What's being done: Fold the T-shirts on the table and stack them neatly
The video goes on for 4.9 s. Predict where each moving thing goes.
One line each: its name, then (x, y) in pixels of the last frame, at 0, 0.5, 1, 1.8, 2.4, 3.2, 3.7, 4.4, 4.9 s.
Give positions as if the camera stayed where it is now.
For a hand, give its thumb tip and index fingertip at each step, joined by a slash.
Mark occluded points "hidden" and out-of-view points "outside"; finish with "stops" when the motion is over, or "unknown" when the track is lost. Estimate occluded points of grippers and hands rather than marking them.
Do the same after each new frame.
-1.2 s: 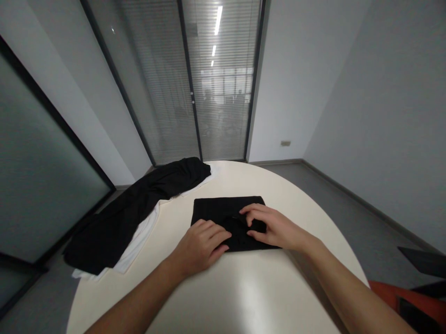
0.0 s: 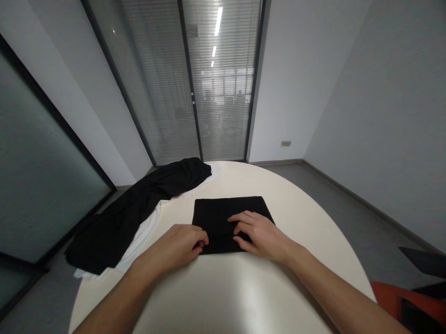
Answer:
plain black T-shirt: (231, 224) (231, 225) (232, 227) (232, 225) (232, 226) (232, 226) (230, 226) (243, 229) (247, 230)
left hand: (198, 245)/(207, 246) (196, 237)/(202, 231) (197, 236)/(200, 236) (214, 241)/(227, 225) (199, 229)/(219, 225) (217, 240)/(225, 216) (204, 212)/(207, 204) (212, 225)/(209, 233) (219, 249)/(230, 227)
right hand: (237, 238)/(236, 238) (259, 239)/(249, 231) (263, 236)/(258, 241) (249, 243)/(248, 233) (273, 229)/(255, 225) (240, 232)/(238, 208) (253, 254)/(228, 225) (280, 210)/(260, 195) (261, 209)/(275, 232)

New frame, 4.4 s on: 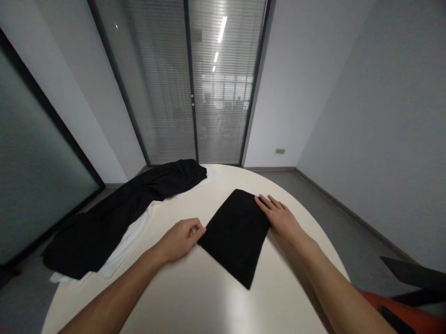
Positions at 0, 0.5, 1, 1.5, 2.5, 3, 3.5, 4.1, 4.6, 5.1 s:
plain black T-shirt: (237, 234) (241, 234) (249, 230) (255, 221) (279, 201) stops
black Nike logo T-shirt: (116, 212) (116, 212) (116, 212) (116, 212) (116, 212) (116, 212) (116, 212) (119, 213) (125, 210) (129, 211)
left hand: (206, 229)/(202, 236) (211, 254)/(223, 232) (224, 265)/(239, 249) (218, 255)/(229, 239) (202, 232)/(208, 221) (203, 232)/(208, 222) (184, 212)/(187, 203) (158, 204)/(158, 195) (168, 207)/(175, 199) (175, 208)/(179, 207)
right hand: (273, 216)/(254, 200) (255, 214)/(267, 237) (258, 207)/(262, 209) (261, 200)/(264, 197) (257, 204)/(251, 195) (259, 198)/(253, 191) (260, 194)/(267, 188) (238, 203)/(238, 203) stops

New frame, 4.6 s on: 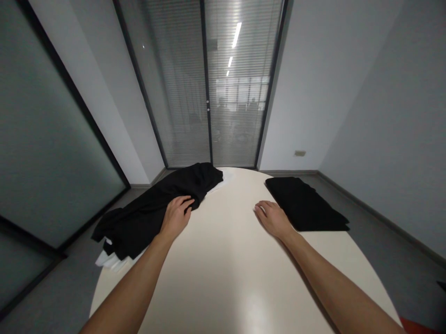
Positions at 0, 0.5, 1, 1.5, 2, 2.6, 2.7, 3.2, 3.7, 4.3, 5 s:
black Nike logo T-shirt: (153, 209) (158, 210) (167, 213) (177, 218) (181, 225) (181, 229) (181, 228) (182, 230) (189, 225) (184, 218) (204, 213)
left hand: (189, 208)/(195, 201) (196, 209)/(199, 209) (209, 220)/(214, 213) (225, 235)/(231, 216) (217, 222)/(220, 214) (234, 248)/(238, 221) (232, 243)/(235, 215) (224, 226)/(225, 222) (191, 199)/(192, 201) (211, 221)/(214, 213) (214, 230)/(213, 211)
right hand: (257, 207)/(256, 209) (257, 207)/(256, 209) (257, 208)/(255, 209) (257, 208)/(256, 209) (256, 210)/(252, 201) (249, 217)/(246, 220) (247, 217)/(244, 219) (248, 222)/(236, 213) (242, 223)/(240, 218) (259, 198)/(258, 203) (251, 220)/(255, 191)

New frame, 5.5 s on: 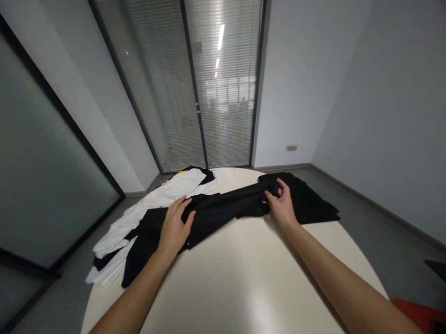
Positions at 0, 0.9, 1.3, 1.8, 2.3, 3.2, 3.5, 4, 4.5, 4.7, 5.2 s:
black Nike logo T-shirt: (199, 220) (197, 218) (201, 216) (207, 221) (212, 228) (222, 231) (223, 227) (218, 216) (226, 219) (229, 218) (223, 218)
left hand: (193, 210)/(192, 200) (186, 211)/(187, 208) (204, 233)/(209, 216) (203, 215)/(203, 213) (204, 220)/(201, 223) (221, 240)/(224, 223) (212, 228)/(215, 218) (191, 212)/(192, 209) (205, 225)/(203, 206) (199, 223)/(202, 209) (192, 213)/(192, 209)
right hand: (265, 190)/(277, 178) (261, 200)/(255, 194) (243, 217)/(237, 208) (235, 218)/(234, 213) (249, 201)/(247, 203) (238, 212)/(235, 203) (243, 203)/(242, 200) (239, 223)/(242, 202) (258, 192)/(262, 183) (270, 185)/(275, 182) (249, 222)/(246, 212)

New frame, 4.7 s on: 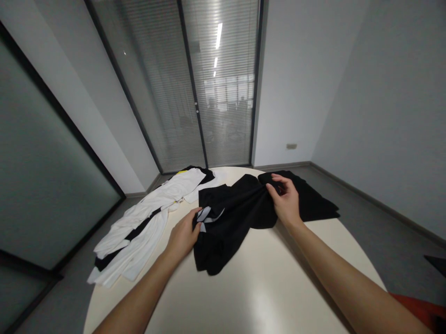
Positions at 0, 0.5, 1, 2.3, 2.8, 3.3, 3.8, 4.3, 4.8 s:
black Nike logo T-shirt: (229, 217) (223, 217) (224, 207) (226, 203) (226, 205) (228, 210) (237, 232) (243, 254) (245, 265)
left hand: (199, 223)/(202, 208) (192, 212)/(191, 208) (203, 243)/(207, 228) (190, 215)/(189, 216) (196, 223)/(200, 217) (208, 240)/(212, 234) (223, 258)/(229, 243) (229, 264)/(232, 248) (229, 290)/(234, 241)
right hand: (269, 183)/(274, 181) (249, 220)/(246, 210) (252, 220)/(253, 214) (262, 218)/(261, 219) (253, 226)/(252, 224) (262, 212)/(265, 213) (255, 221)/(261, 224) (266, 253)/(268, 243) (249, 239)/(241, 208)

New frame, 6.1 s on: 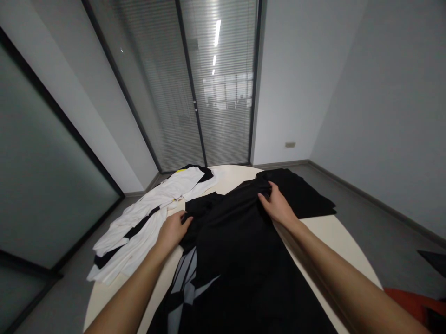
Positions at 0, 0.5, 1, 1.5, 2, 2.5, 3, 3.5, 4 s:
black Nike logo T-shirt: (237, 260) (240, 259) (243, 259) (245, 262) (244, 265) (243, 265) (243, 266) (243, 262) (242, 262)
left hand: (190, 216)/(189, 217) (168, 201)/(172, 201) (180, 206)/(159, 192) (204, 226)/(200, 225) (200, 224)/(196, 210) (190, 220)/(189, 210) (190, 218)/(191, 215) (191, 214)/(187, 199) (197, 219)/(193, 209)
right hand: (260, 193)/(268, 181) (272, 192)/(285, 169) (274, 195)/(275, 177) (252, 223)/(248, 200) (251, 212)/(252, 205) (255, 207)/(256, 200) (259, 205)/(260, 204) (262, 197)/(259, 189) (261, 201)/(265, 196)

